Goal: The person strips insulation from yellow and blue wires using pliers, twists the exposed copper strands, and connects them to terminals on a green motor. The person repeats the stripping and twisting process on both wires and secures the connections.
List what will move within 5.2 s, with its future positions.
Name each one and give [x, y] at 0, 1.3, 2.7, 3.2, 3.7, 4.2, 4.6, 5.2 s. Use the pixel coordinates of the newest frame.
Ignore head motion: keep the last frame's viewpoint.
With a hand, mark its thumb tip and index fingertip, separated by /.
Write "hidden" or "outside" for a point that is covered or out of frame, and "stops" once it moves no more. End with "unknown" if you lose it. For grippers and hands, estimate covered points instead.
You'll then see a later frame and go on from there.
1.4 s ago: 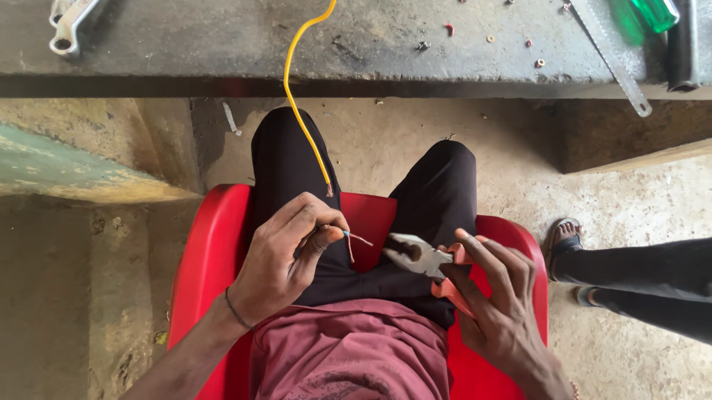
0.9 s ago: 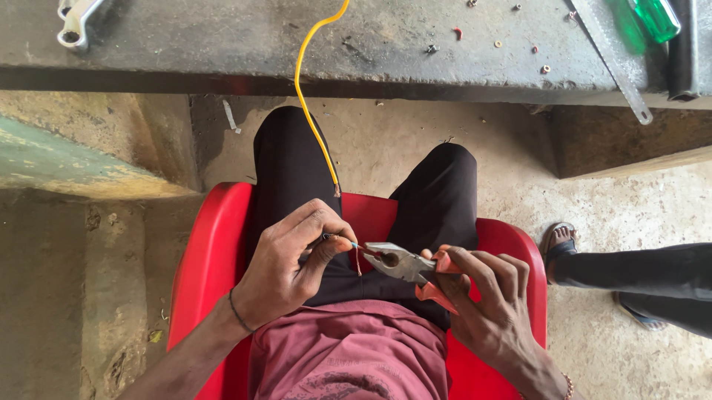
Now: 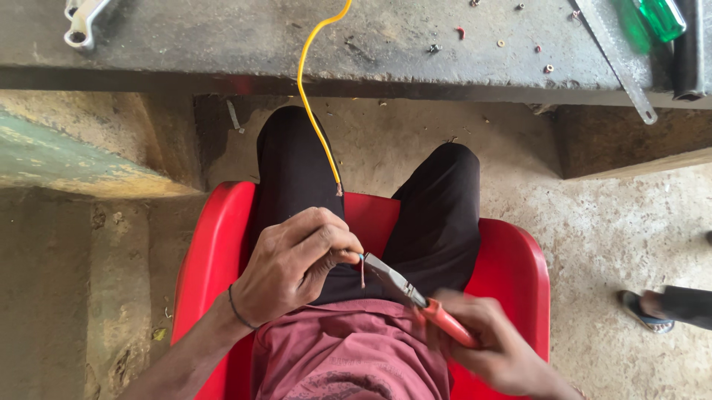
red-handled pliers: [425, 306] [525, 56] [516, 21] stops
blue and black wire pair: [356, 256] [321, 220] hidden hidden [337, 273] [343, 258] [353, 264] [345, 266]
left hand: [356, 254]/[352, 248] [324, 218]/[327, 213] unknown
right hand: [448, 355]/[422, 334] [510, 114]/[518, 72] [365, 280]/[357, 275] [381, 309]/[375, 288] [356, 270]/[346, 282] [370, 271]/[378, 253] [381, 261]/[380, 279] [369, 270]/[374, 264]

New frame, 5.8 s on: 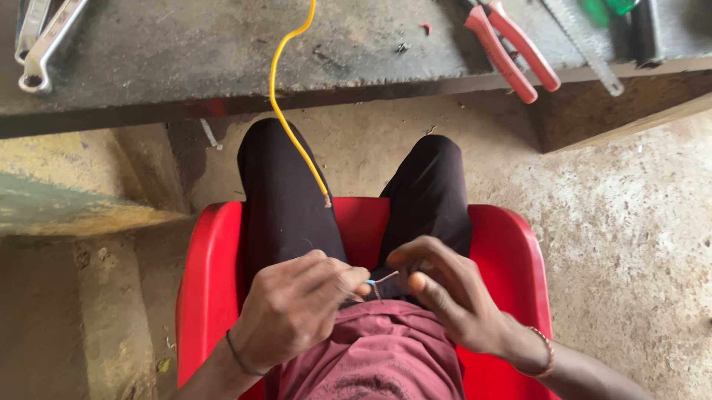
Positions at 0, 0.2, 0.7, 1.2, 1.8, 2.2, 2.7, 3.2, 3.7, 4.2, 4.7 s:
blue and black wire pair: [367, 282] [361, 289] [341, 294] [350, 286] [363, 274] [353, 266] [369, 240] outside outside outside outside
left hand: [363, 287]/[364, 272] [359, 288]/[360, 280] [333, 287]/[324, 275] [352, 270]/[348, 262] [354, 277]/[354, 267] [363, 266]/[361, 258] [361, 245]/[361, 227] outside outside outside outside
right hand: [403, 290]/[400, 261] [392, 292]/[400, 269] [372, 309]/[366, 300] [392, 320]/[390, 304] [418, 275]/[421, 253] [385, 278]/[384, 259] [389, 240]/[393, 228] outside outside outside outside

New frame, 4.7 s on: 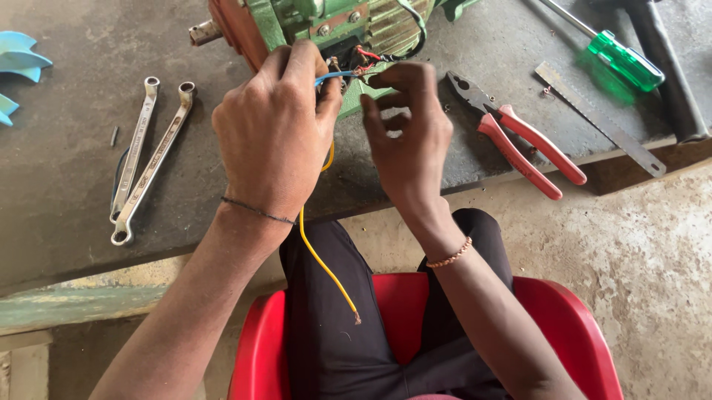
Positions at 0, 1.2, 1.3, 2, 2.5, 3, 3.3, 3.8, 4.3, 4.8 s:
blue and black wire pair: [330, 76] [331, 83] [331, 84] [329, 82] [326, 85] [318, 102] [334, 131] [366, 174] [309, 197] [337, 214]
left hand: [337, 77]/[314, 76] [335, 82]/[311, 77] [335, 83]/[312, 78] [336, 86]/[312, 83] [333, 86]/[309, 85] [337, 98]/[319, 99] [362, 123]/[344, 129] [390, 169]/[375, 170] [340, 184]/[322, 185] [361, 207]/[342, 209]
right hand: [364, 97]/[389, 75] [365, 94]/[368, 84] [365, 93]/[364, 86] [370, 73]/[367, 68] [370, 88]/[385, 78] [365, 109]/[384, 92] [407, 141]/[415, 127] [443, 148]/[437, 142] [549, 141]/[532, 145] [430, 176]/[453, 131]

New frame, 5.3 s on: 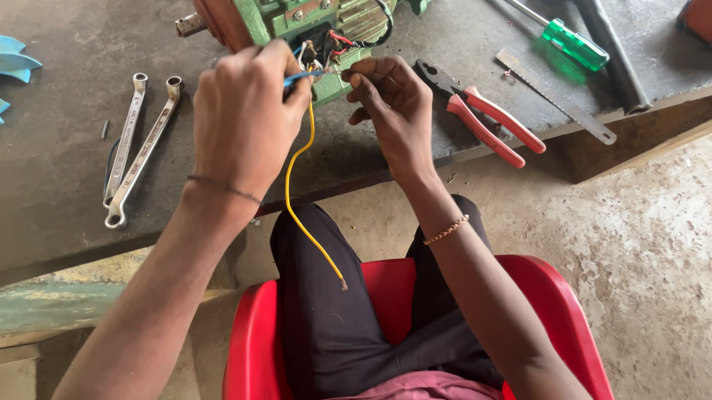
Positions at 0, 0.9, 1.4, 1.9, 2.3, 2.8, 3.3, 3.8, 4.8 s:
blue and black wire pair: [299, 77] [305, 56] [306, 58] [309, 60] [313, 61] [317, 57] [312, 56] stops
left hand: [308, 73]/[292, 75] [312, 54]/[289, 55] [312, 58]/[292, 57] [312, 60]/[291, 58] [317, 61]/[294, 53] [317, 60]/[295, 40] [312, 60]/[292, 50] stops
right hand: [351, 75]/[350, 65] [335, 69]/[344, 43] [335, 56]/[354, 34] [335, 59]/[341, 28] [332, 45]/[329, 29] [338, 27]/[337, 31] [336, 34]/[345, 59] [349, 63]/[350, 45] [332, 54]/[329, 40]

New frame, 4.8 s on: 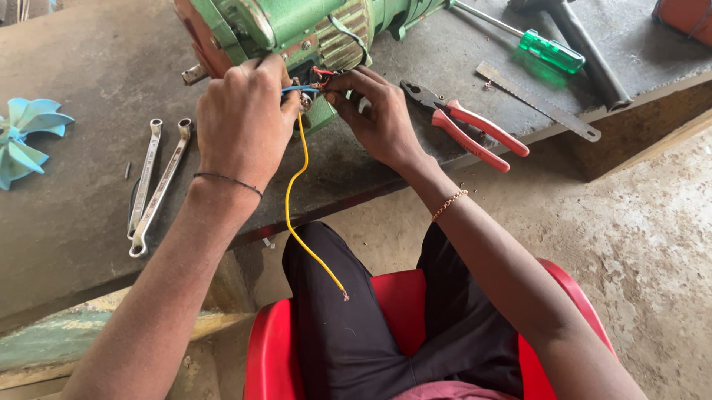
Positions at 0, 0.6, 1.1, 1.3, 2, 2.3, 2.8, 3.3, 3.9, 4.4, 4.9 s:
red-handled pliers: [457, 120] [457, 120] [457, 120] [457, 120] [457, 120] [457, 120] [457, 120] [457, 120] [455, 104] [353, 157] [328, 144]
blue and black wire pair: [297, 88] [296, 88] [296, 89] [295, 88] [296, 89] [297, 88] [298, 90] [302, 89] [291, 104] [304, 86] [304, 99]
left hand: [301, 92]/[281, 85] [300, 92]/[279, 84] [301, 91]/[281, 86] [300, 91]/[281, 85] [300, 90]/[280, 84] [300, 91]/[281, 84] [297, 94]/[280, 84] [297, 94]/[283, 73] [300, 103]/[282, 103] [304, 88]/[287, 58] [305, 104]/[284, 95]
right hand: [315, 85]/[312, 73] [318, 80]/[315, 98] [313, 94]/[320, 78] [315, 88]/[311, 79] [323, 96]/[325, 75] [317, 93]/[316, 83] [321, 86]/[317, 91] [409, 107]/[428, 89] [455, 108]/[452, 111] [374, 195]/[343, 151] [341, 181]/[320, 141]

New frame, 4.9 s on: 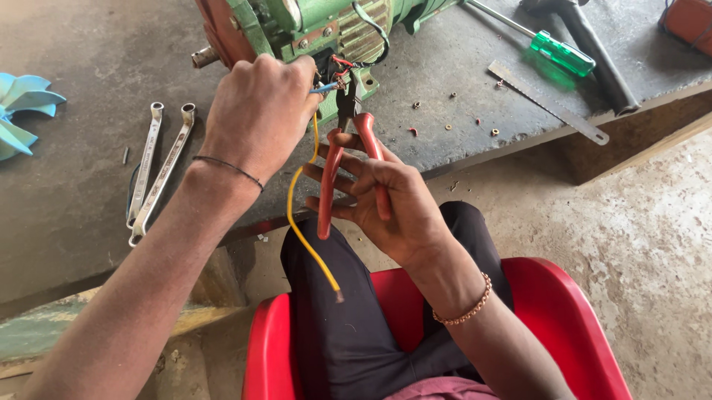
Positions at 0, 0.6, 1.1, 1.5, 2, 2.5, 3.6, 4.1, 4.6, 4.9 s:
red-handled pliers: [350, 136] [352, 156] [341, 147] [338, 155] [343, 153] [353, 158] [318, 135] [323, 137] [326, 144] [324, 148]
blue and black wire pair: [322, 89] [336, 78] hidden hidden hidden [337, 80] [327, 74] stops
left hand: [322, 94]/[301, 84] [311, 65]/[307, 57] [318, 64]/[312, 53] [316, 65]/[317, 39] [315, 67]/[316, 38] [314, 68]/[314, 45] [323, 72]/[310, 46] [326, 75]/[308, 50] stops
right hand: [361, 174]/[339, 132] [379, 195]/[358, 143] [377, 181]/[343, 139] [382, 187]/[344, 136] [374, 193]/[341, 142] [377, 207]/[359, 158] [337, 164]/[321, 125] [347, 129]/[327, 134] [343, 123]/[322, 155] [325, 142]/[315, 160]

